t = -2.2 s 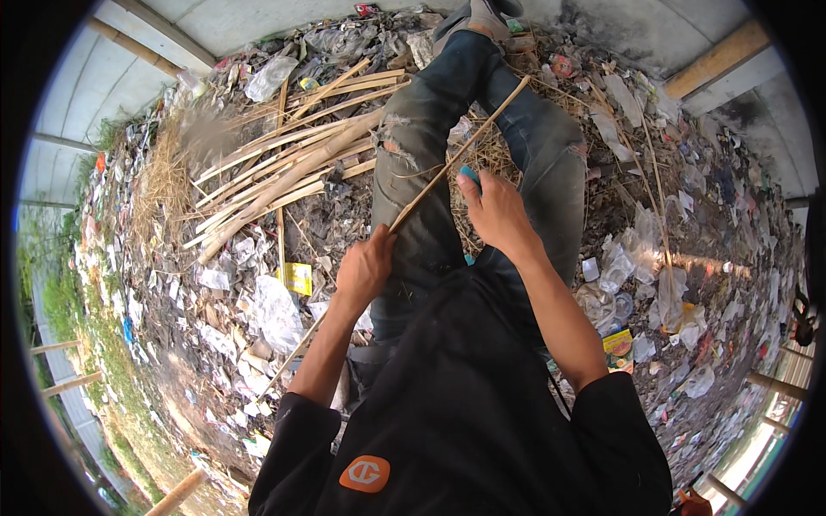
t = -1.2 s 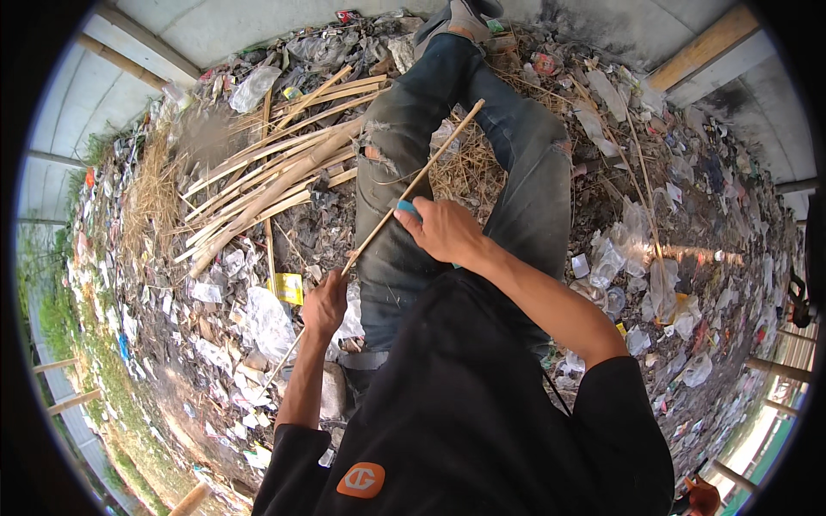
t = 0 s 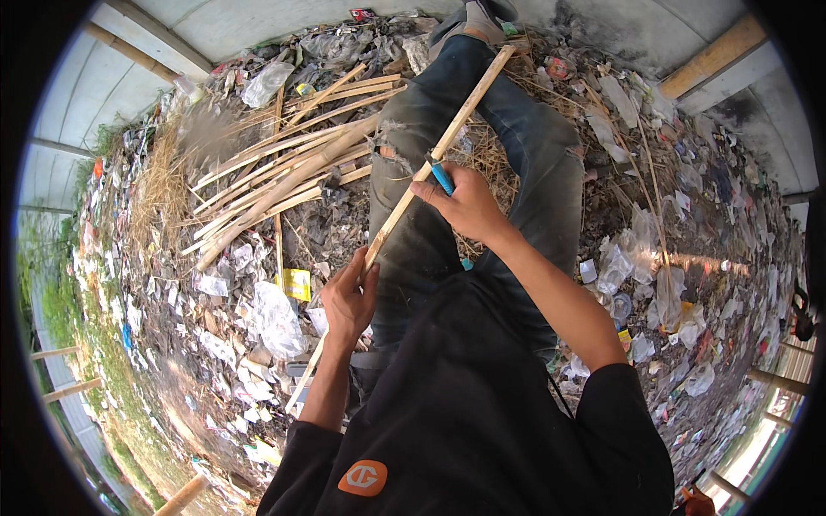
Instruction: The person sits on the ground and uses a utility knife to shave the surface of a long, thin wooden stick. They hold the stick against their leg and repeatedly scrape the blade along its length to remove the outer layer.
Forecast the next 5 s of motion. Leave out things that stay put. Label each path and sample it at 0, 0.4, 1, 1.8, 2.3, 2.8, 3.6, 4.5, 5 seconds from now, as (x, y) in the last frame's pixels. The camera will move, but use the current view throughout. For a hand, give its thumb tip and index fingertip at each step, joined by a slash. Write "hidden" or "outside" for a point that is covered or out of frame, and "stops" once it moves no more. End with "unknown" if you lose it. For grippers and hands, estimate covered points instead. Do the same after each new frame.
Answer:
long thin wooden stick: (398, 214) (358, 198) (276, 197) (410, 215) (403, 220) (410, 225) (404, 209) (408, 206) (124, 266)
blue utility knife: (441, 177) (419, 220) (467, 188) (477, 178) (475, 173) (465, 183) (461, 150) (443, 198) (507, 161)
left hand: (372, 267)/(362, 250) (372, 226)/(371, 244) (292, 248)/(282, 255) (369, 265)/(368, 257) (369, 264)/(364, 256) (377, 267)/(373, 266) (383, 243)/(378, 243) (391, 242)/(375, 231) (140, 265)/(158, 257)
right hand: (414, 187)/(429, 191) (412, 229)/(431, 221) (446, 195)/(458, 196) (438, 183)/(438, 184) (465, 177)/(467, 185) (462, 176)/(479, 192) (437, 174)/(445, 196) (414, 211)/(437, 225) (467, 173)/(470, 159)

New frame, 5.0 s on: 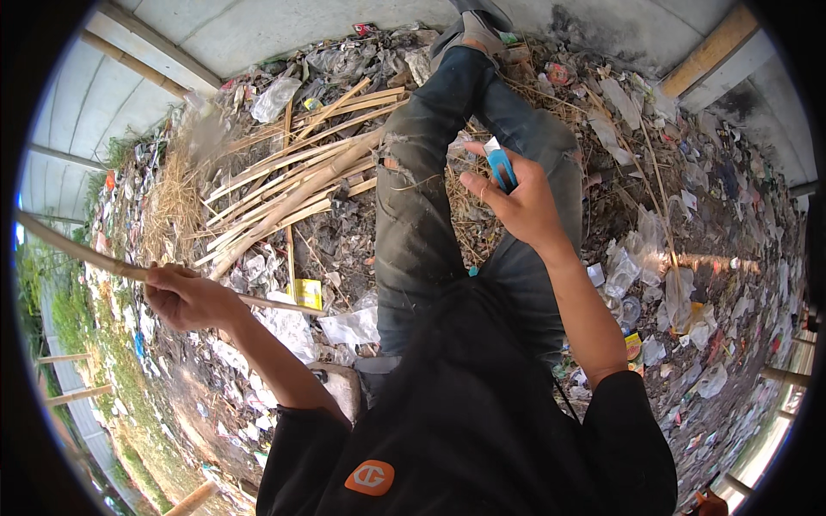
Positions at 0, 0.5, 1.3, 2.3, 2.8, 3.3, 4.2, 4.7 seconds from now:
long thin wooden stick: (139, 273) (368, 175) (412, 197) (405, 232) (379, 267) (402, 231) (386, 211) (401, 182)
blue utility knife: (501, 168) (458, 171) (464, 175) (408, 256) (404, 259) (401, 261) (607, 78) (446, 201)
left hand: (155, 273)/(172, 266) (312, 226)/(328, 193) (399, 254)/(400, 261) (389, 264)/(383, 275) (353, 326)/(348, 340) (381, 281)/(376, 296) (352, 308)/(361, 313) (388, 233)/(394, 211)
right hand: (462, 182)/(466, 168) (407, 170)/(422, 138) (448, 172)/(456, 180) (397, 262)/(421, 264) (394, 263)/(417, 258) (391, 268)/(412, 261) (592, 82)/(592, 106) (436, 210)/(459, 210)

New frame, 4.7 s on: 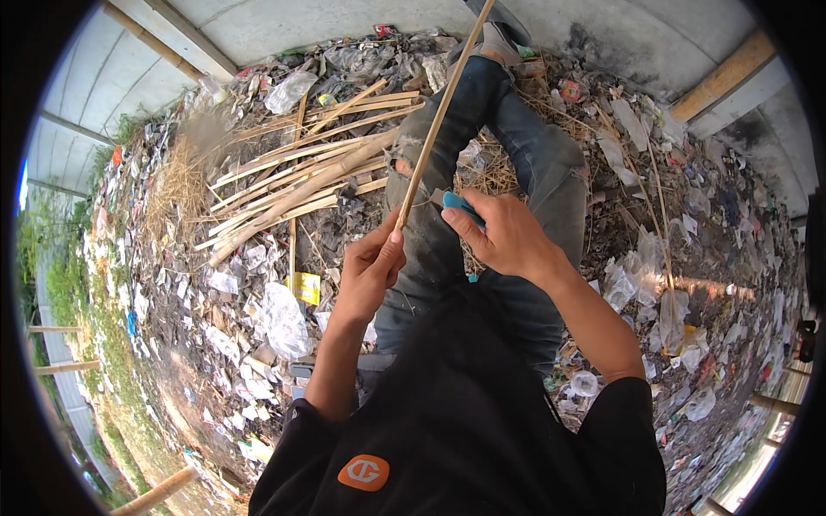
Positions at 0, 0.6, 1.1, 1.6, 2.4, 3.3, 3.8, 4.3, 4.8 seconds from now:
long thin wooden stick: (414, 183) (434, 192) (443, 211) (437, 209) (429, 208) (438, 216) (423, 201) (431, 189) (440, 203)
blue utility knife: (457, 205) (433, 231) (521, 119) (536, 110) (542, 123) (589, 98) (506, 140) (429, 234) (555, 116)
left hand: (398, 231)/(404, 210) (414, 249)/(408, 223) (399, 289)/(396, 266) (383, 292)/(381, 270) (376, 293)/(386, 278) (368, 298)/(369, 277) (388, 261)/(400, 257) (405, 244)/(405, 233) (388, 286)/(391, 274)
right hand: (447, 213)/(468, 216) (422, 243)/(450, 233) (519, 115)/(532, 131) (523, 113)/(544, 126) (520, 136)/(535, 123) (568, 78)/(566, 92) (505, 146)/(513, 156) (419, 241)/(452, 243) (547, 120)/(558, 152)

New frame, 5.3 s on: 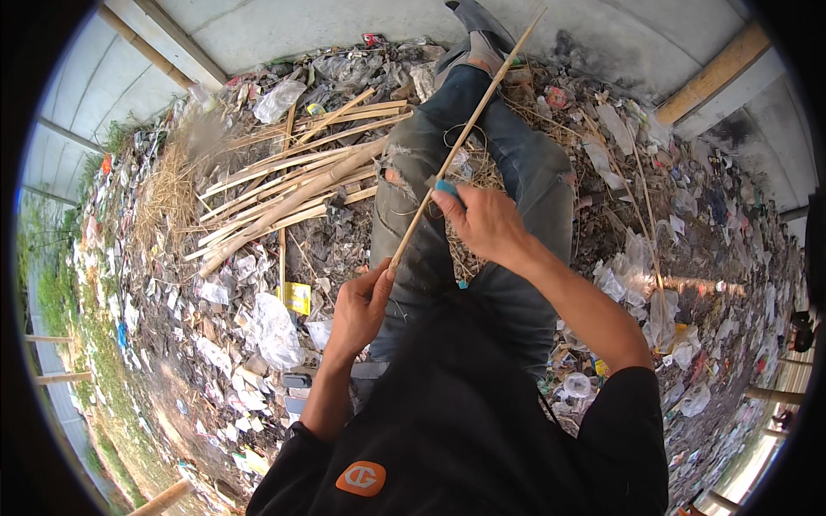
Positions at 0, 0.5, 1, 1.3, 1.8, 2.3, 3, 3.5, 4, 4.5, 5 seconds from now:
long thin wooden stick: (422, 209) (433, 221) (426, 223) (415, 219) (404, 211) (428, 212) (419, 216) (435, 216) (414, 224) stops
blue utility knife: (447, 190) (459, 213) (476, 184) (613, 96) (542, 117) (544, 106) (575, 103) (464, 196) (483, 176) (437, 199) (428, 210)
left hand: (391, 276)/(387, 265) (387, 296)/(381, 286) (361, 313)/(358, 302) (334, 334)/(337, 322) (339, 313)/(352, 307) (351, 314)/(362, 303) (355, 303)/(360, 289) (392, 273)/(392, 270) (350, 292)/(344, 289) (358, 290)/(352, 286) (359, 289)/(353, 286)
right hand: (447, 188)/(470, 204) (454, 220)/(479, 226) (485, 167)/(509, 176) (611, 96)/(602, 122) (515, 111)/(509, 124) (519, 96)/(514, 103) (540, 98)/(545, 101) (436, 202)/(446, 216) (479, 177)/(485, 190) (433, 196)/(448, 211) (425, 209)/(440, 229)

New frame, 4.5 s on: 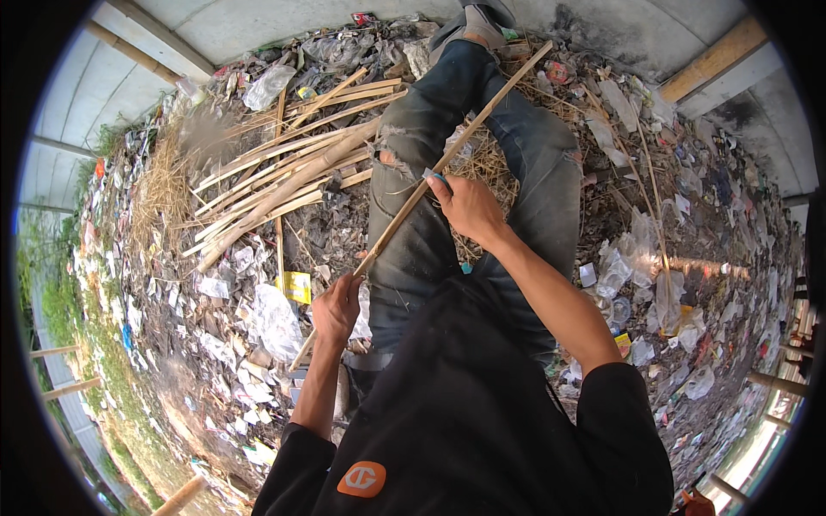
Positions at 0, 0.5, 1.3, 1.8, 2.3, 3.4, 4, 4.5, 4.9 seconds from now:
blue utility knife: (436, 179) (427, 192) (466, 137) (423, 209) (433, 229) (442, 237) (420, 213) (624, 167) (499, 167)
left hand: (357, 278)/(350, 274) (358, 277)/(352, 274) (359, 275)/(353, 275) (378, 256)/(371, 259) (381, 252)/(375, 256) (391, 246)/(382, 249) (391, 251)/(384, 247) (388, 250)/(380, 244) (380, 256)/(375, 252)
right hand: (432, 177)/(448, 192) (424, 191)/(440, 211) (462, 136)/(467, 163) (416, 208)/(432, 230) (418, 205)/(433, 237) (426, 211)/(445, 240) (406, 219)/(418, 210) (670, 147)/(652, 167) (502, 155)/(498, 183)

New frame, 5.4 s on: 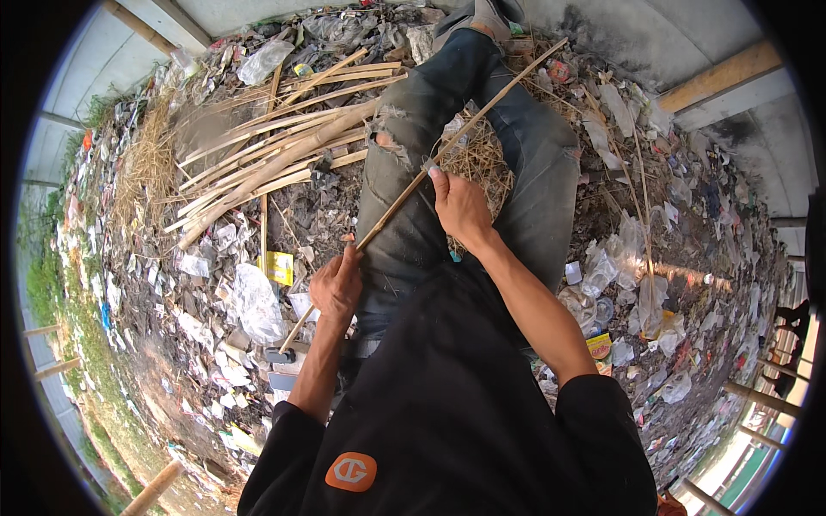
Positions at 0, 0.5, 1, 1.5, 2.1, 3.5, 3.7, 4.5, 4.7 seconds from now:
long thin wooden stick: (404, 195) (405, 200) (402, 200) (410, 190) (409, 192) (407, 194) (400, 198) (412, 205) (407, 212)
blue utility knife: (432, 168) (451, 159) (412, 199) (425, 195) (443, 191) (406, 212) (396, 221) (408, 222) (402, 230)
left hand: (357, 255)/(354, 245) (355, 254)/(353, 242) (361, 246)/(357, 236) (381, 223)/(376, 215) (370, 235)/(364, 223) (376, 239)/(361, 240) (369, 254)/(358, 258) (370, 254)/(359, 256) (365, 267)/(354, 269)
right hand: (433, 168)/(443, 191) (451, 159)/(458, 181) (412, 194)/(427, 216) (395, 209)/(411, 234) (421, 192)/(436, 206) (397, 220)/(420, 226) (388, 226)/(412, 231) (401, 224)/(425, 236) (396, 234)/(419, 244)

